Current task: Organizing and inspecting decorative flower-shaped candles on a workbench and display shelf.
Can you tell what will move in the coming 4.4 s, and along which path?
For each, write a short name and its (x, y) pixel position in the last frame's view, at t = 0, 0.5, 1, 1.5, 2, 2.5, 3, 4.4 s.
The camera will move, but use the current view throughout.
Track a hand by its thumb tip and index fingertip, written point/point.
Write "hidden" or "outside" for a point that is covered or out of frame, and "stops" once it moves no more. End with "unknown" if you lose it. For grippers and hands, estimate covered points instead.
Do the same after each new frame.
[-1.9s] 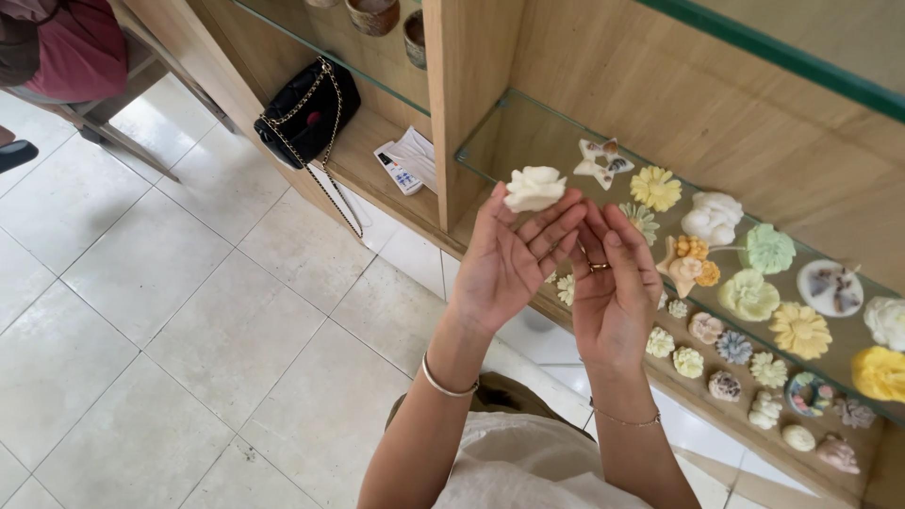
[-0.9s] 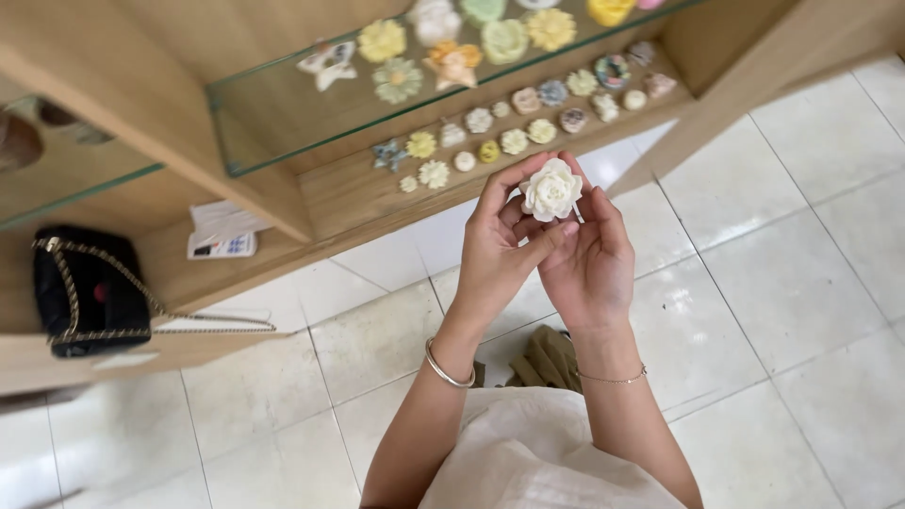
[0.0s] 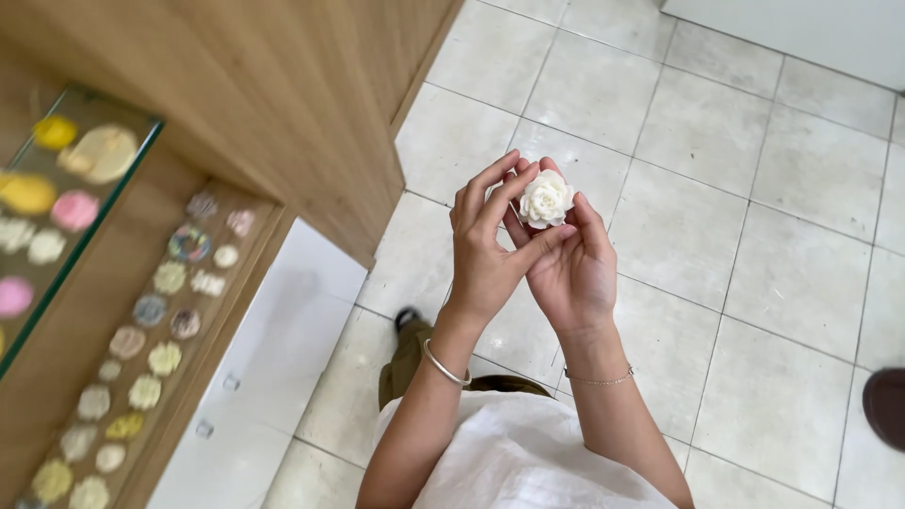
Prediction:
white rose-shaped candle: (546, 199) outside outside outside outside outside outside outside
left hand: (566, 231)/(534, 167) outside outside outside outside outside outside outside
right hand: (581, 196)/(543, 160) outside outside outside outside outside outside outside

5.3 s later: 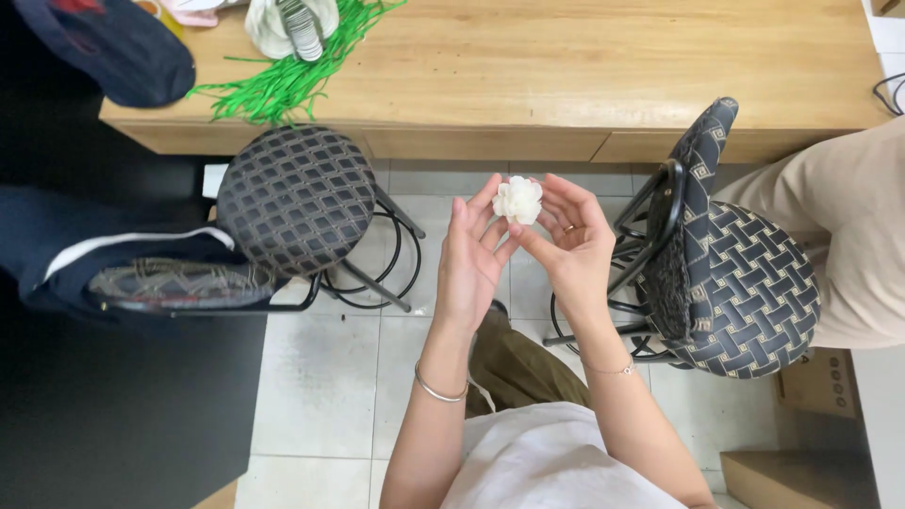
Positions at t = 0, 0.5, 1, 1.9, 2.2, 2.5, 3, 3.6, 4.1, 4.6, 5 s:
white rose-shaped candle: (518, 199) (502, 24) outside outside outside outside outside outside hidden hidden hidden
left hand: (452, 201)/(498, 176) (449, 23)/(493, 21) outside (446, 49)/(454, 54) (447, 52)/(453, 57) (447, 54)/(451, 57) (422, 24)/(416, 22) (326, 175)/(293, 177) outside outside outside
right hand: (515, 227)/(546, 177) (487, 49)/(515, 9) outside (511, 9)/outside (504, 8)/outside (505, 6)/outside (476, 10)/(463, 4) (329, 151)/(318, 158) outside outside outside

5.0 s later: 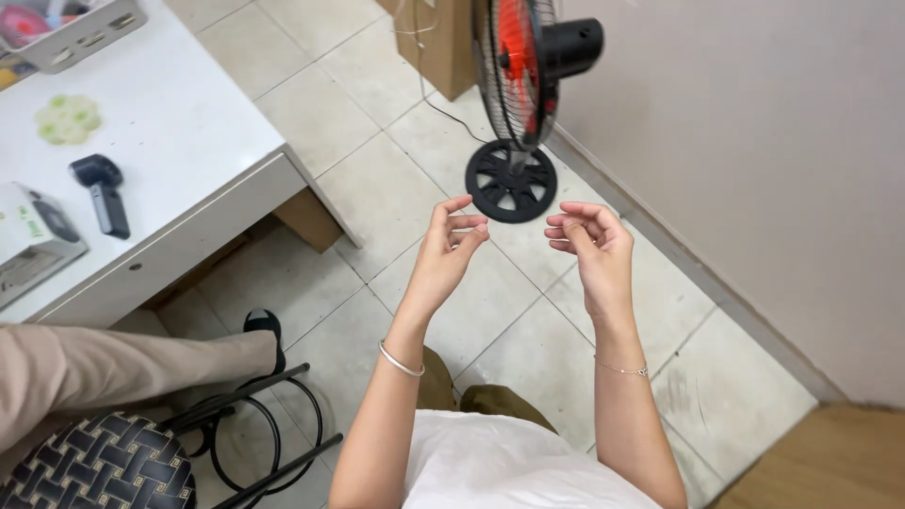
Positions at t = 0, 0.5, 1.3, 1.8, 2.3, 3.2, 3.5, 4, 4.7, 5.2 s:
left hand: (482, 229)/(470, 199) (344, 54)/(333, 39) outside outside outside outside outside outside outside outside
right hand: (570, 218)/(563, 206) (408, 32)/(399, 25) outside outside outside outside outside outside outside outside

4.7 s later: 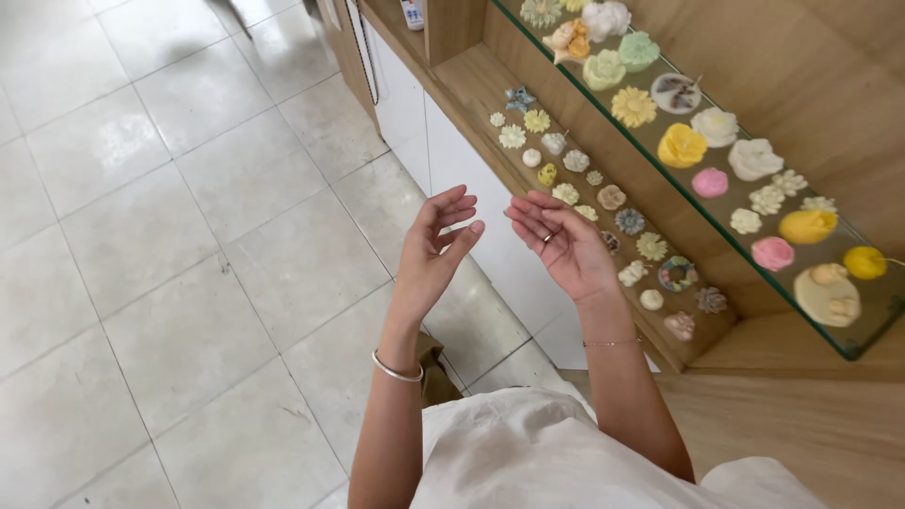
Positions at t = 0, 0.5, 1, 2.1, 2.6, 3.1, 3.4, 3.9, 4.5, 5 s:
white star-shaped candle with shells: hidden outside outside outside outside outside outside outside (507, 157) outside
left hand: (479, 226)/(464, 189) (453, 39)/outside outside outside outside outside outside (486, 17)/outside (484, 178)/(498, 131) (549, 495)/(588, 493)
right hand: (549, 213)/(532, 197) (516, 115)/(500, 98) (513, 62)/(501, 44) outside (564, 10)/outside (544, 11)/(569, 6) (532, 17)/(544, 13) (505, 18)/(537, 12) (522, 248)/(562, 205) outside

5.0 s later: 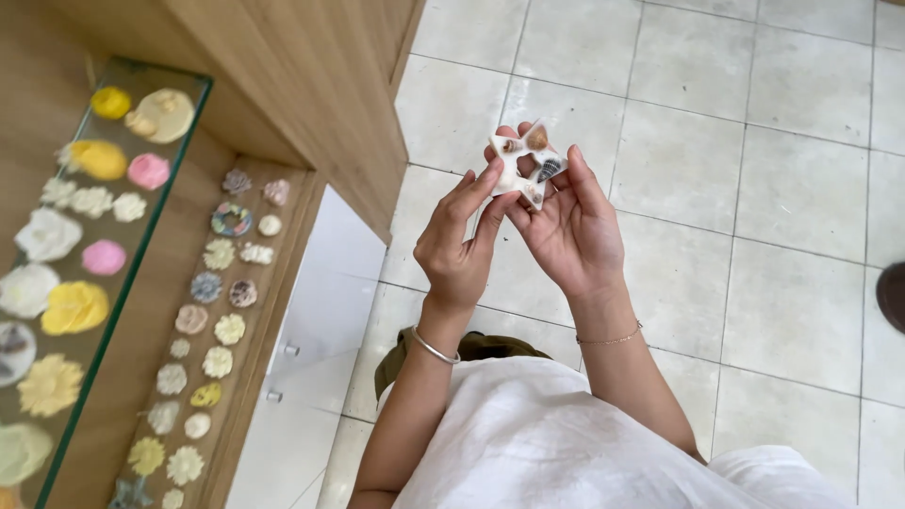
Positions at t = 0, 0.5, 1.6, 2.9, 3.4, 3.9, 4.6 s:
white star-shaped candle with shells: (527, 164) outside outside outside outside outside outside
left hand: (511, 193)/(491, 172) outside outside outside outside outside outside
right hand: (577, 151)/(523, 128) outside outside outside outside outside outside

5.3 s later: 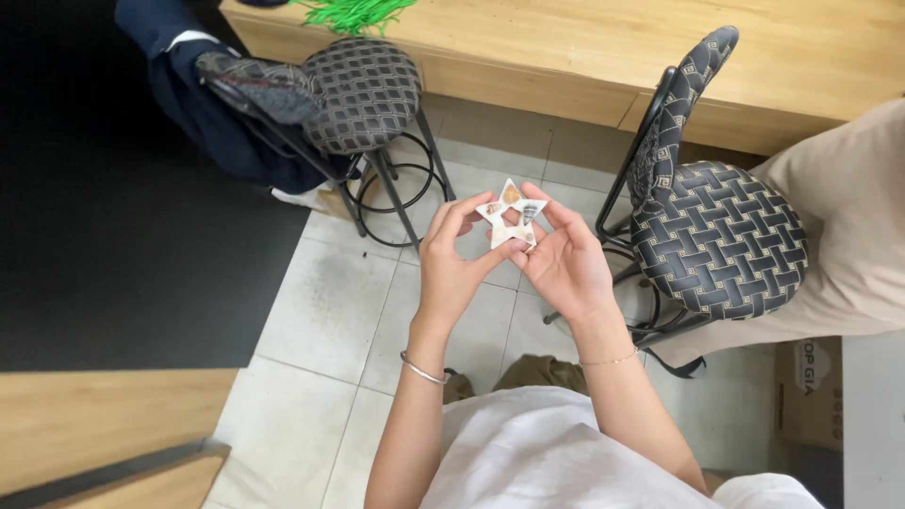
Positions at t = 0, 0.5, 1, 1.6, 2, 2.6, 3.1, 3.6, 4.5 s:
white star-shaped candle with shells: (512, 215) (515, 16) outside outside outside outside outside outside hidden
left hand: (520, 242)/(491, 196) (525, 37)/outside outside outside outside outside outside outside (322, 42)/(292, 47)
right hand: (559, 207)/(526, 186) (559, 20)/(533, 18) outside outside outside outside outside outside outside/(302, 5)

